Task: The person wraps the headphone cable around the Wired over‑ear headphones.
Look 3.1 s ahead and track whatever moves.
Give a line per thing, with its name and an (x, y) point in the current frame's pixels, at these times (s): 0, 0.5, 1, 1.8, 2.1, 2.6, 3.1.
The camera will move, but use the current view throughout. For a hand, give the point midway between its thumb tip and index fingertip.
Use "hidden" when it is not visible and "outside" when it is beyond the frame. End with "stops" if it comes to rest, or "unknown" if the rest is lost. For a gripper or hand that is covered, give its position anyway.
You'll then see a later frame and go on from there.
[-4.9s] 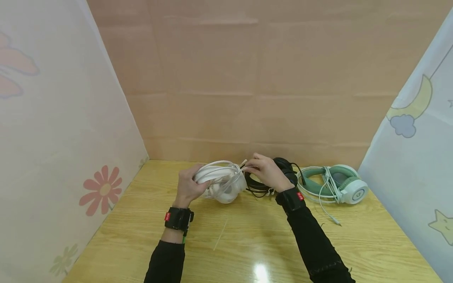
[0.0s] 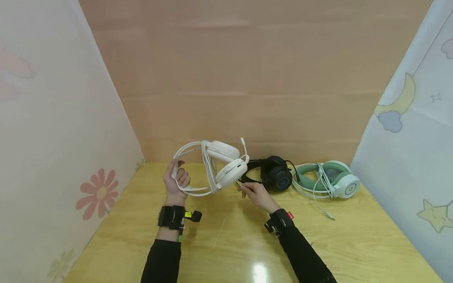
white wired over-ear headphones: (210, 167) (210, 163) (210, 163) (210, 168) (207, 176) (201, 180) (197, 178)
left hand: (179, 162) (178, 165) (180, 169) (186, 169) (185, 169) (181, 175) (179, 180)
right hand: (243, 192) (238, 196) (232, 201) (229, 190) (221, 194) (210, 193) (211, 191)

